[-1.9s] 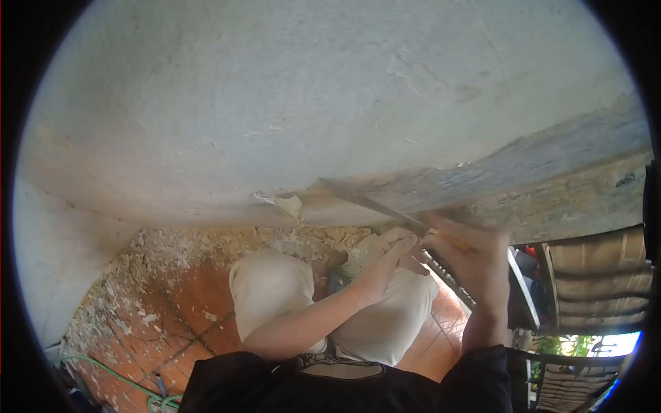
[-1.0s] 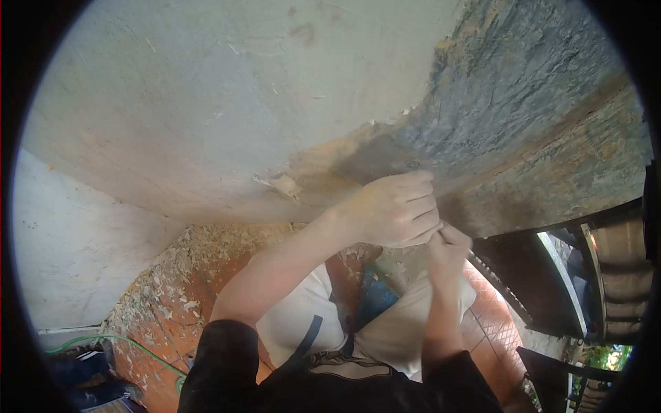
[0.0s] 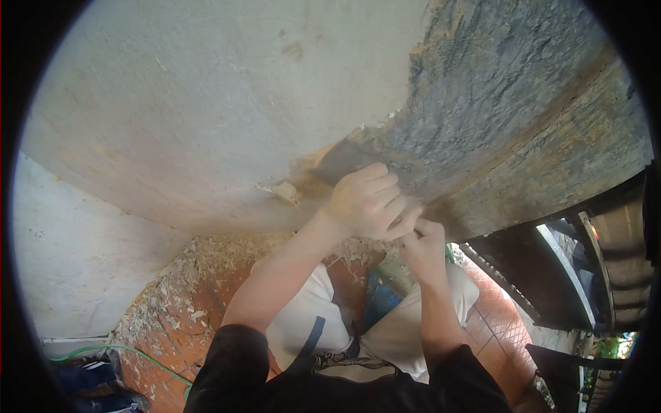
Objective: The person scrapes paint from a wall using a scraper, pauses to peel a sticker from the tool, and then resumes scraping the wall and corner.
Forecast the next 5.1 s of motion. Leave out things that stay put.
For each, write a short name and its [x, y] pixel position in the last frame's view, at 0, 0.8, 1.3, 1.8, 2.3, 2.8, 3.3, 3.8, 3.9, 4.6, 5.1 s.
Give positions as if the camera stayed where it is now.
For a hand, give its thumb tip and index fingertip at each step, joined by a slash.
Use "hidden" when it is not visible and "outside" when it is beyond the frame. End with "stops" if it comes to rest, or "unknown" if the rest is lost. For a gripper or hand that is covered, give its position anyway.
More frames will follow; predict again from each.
metal scraper with yellow handle: [351, 167] [389, 199] [386, 213] [361, 201] [343, 200] [348, 200] [351, 194] [358, 182] [357, 182] [354, 180] [349, 182]
left hand: [417, 207]/[391, 208] [425, 300]/[437, 302] [413, 278]/[421, 274] [403, 259]/[411, 246] [398, 249]/[402, 239] [392, 246]/[391, 237] [393, 242]/[394, 232] [392, 222]/[386, 213] [393, 228]/[382, 221] [384, 216]/[372, 212] [384, 218]/[372, 215]
right hand: [401, 222]/[395, 234] [400, 222]/[399, 220] [393, 240]/[388, 241] [370, 244]/[369, 242] [363, 243]/[366, 238] [357, 247]/[362, 245] [360, 243]/[365, 244] [341, 254]/[354, 235] [341, 253]/[351, 236] [352, 230]/[344, 241] [352, 231]/[343, 241]

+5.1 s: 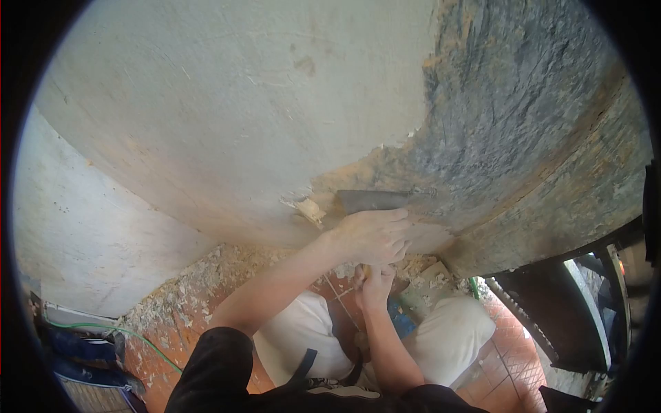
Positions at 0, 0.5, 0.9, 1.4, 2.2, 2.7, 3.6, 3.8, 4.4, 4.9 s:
metal scraper with yellow handle: [374, 204] [381, 196] [396, 189] [407, 189] [418, 179] [406, 186] [392, 180] [393, 179] [387, 181] [396, 183]
left hand: [405, 244]/[393, 240] [423, 241]/[409, 235] [440, 239]/[423, 239] [455, 226]/[432, 232] [474, 217]/[450, 222] [459, 231]/[438, 233] [442, 233]/[418, 229] [434, 233]/[422, 227] [432, 245]/[413, 240] [425, 246]/[410, 237]
right hand: [373, 256]/[363, 264] [392, 261]/[382, 274] [418, 268]/[407, 284] [438, 255]/[426, 263] [463, 241]/[456, 257] [455, 246]/[444, 261] [415, 257]/[406, 271] [411, 257]/[400, 271] [412, 265]/[401, 268] [411, 259]/[405, 267]

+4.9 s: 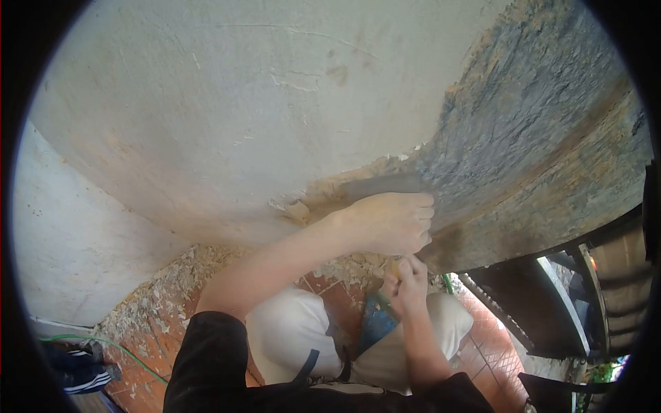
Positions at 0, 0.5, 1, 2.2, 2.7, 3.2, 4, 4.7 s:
metal scraper with yellow handle: [386, 188] [390, 187] [382, 188] [377, 181] [371, 179] [392, 192] [398, 176] [397, 229]
left hand: [416, 248]/[402, 239] [419, 241]/[411, 236] [425, 237]/[411, 232] [420, 225]/[414, 224] [427, 228]/[411, 232] [428, 244]/[422, 240] [445, 220]/[441, 217] [425, 238]/[404, 240]
right hand: [400, 260]/[393, 267] [400, 256]/[394, 268] [398, 257]/[391, 270] [391, 252]/[383, 260] [391, 261]/[384, 268] [409, 262]/[400, 271] [426, 247]/[420, 262] [412, 263]/[411, 278]

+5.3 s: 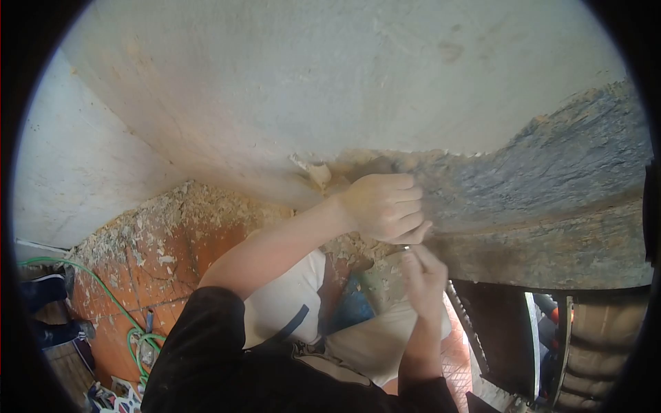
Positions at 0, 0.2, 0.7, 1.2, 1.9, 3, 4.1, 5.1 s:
metal scraper with yellow handle: [398, 229] [400, 224] [395, 237] [391, 224] [398, 222] [406, 234] [359, 205] [319, 124]
left hand: [425, 218]/[402, 218] [437, 220]/[412, 219] [421, 229]/[395, 224] [413, 223]/[385, 218] [425, 225]/[398, 222] [438, 231]/[409, 231] [391, 208]/[364, 215] [399, 331]/[379, 346]
right hand: [410, 254]/[404, 248] [422, 252]/[412, 255] [404, 259]/[395, 261] [399, 252]/[391, 247] [410, 248]/[404, 257] [415, 259]/[412, 251] [376, 252]/[379, 241] unknown

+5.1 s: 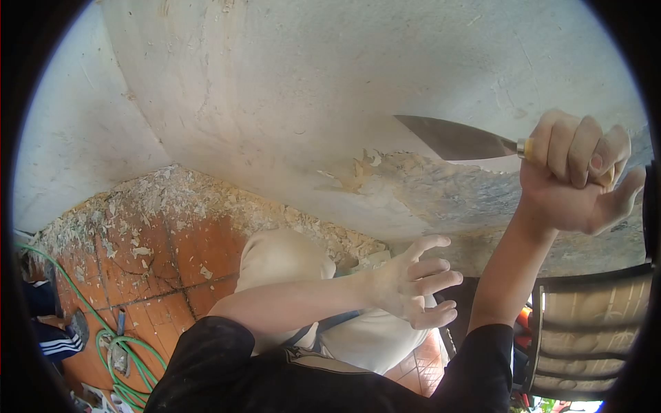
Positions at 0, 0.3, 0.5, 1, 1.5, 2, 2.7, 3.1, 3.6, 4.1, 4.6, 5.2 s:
metal scraper with yellow handle: [491, 146] [379, 184] [414, 177] [372, 182] [434, 238] [493, 235] [441, 222] [454, 227] [467, 235] [448, 227] [429, 216] [394, 214]
left hand: [449, 302]/[450, 310] [439, 300]/[445, 313] [438, 308]/[450, 320] [440, 312]/[448, 324] [441, 304]/[459, 300] [408, 301]/[417, 288] [401, 298]/[398, 295] [398, 294]/[397, 288] [398, 301]/[393, 296] [402, 313]/[396, 307] [399, 314]/[397, 310] [382, 296]/[381, 294]
right hand: [631, 181]/[591, 190] [403, 175]/[414, 199] [484, 146]/[478, 182] [363, 171]/[361, 179] [453, 214]/[453, 232] [539, 244]/[522, 260] [474, 284]/[465, 274] [462, 293]/[464, 282] [478, 294]/[473, 287] [452, 260]/[448, 267] [440, 284]/[436, 274] [399, 243]/[404, 249]

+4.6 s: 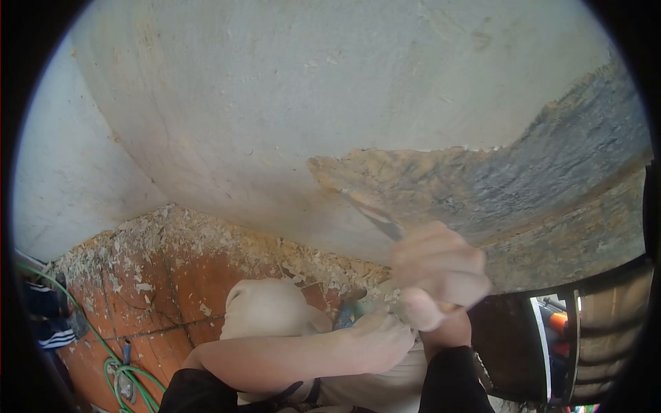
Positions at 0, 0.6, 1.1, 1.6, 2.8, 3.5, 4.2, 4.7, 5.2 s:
metal scraper with yellow handle: [386, 224] [349, 230] [394, 233] [360, 216] [390, 196] [340, 197] [337, 213] [369, 210] [334, 207]
left hand: [397, 352]/[395, 347] [373, 331]/[372, 330] [392, 326]/[393, 326] [388, 346]/[380, 344] [389, 344]/[379, 333] [370, 338]/[367, 327] [374, 334]/[364, 323] [383, 348]/[374, 334] [385, 344]/[375, 332]
right hand: [407, 324]/[412, 306] [354, 266]/[373, 274] [414, 260]/[436, 280] [409, 255]/[401, 267] [481, 241]/[465, 251] [313, 190]/[322, 209] [407, 269]/[396, 277] [446, 224]/[436, 242] [395, 202]/[381, 220]

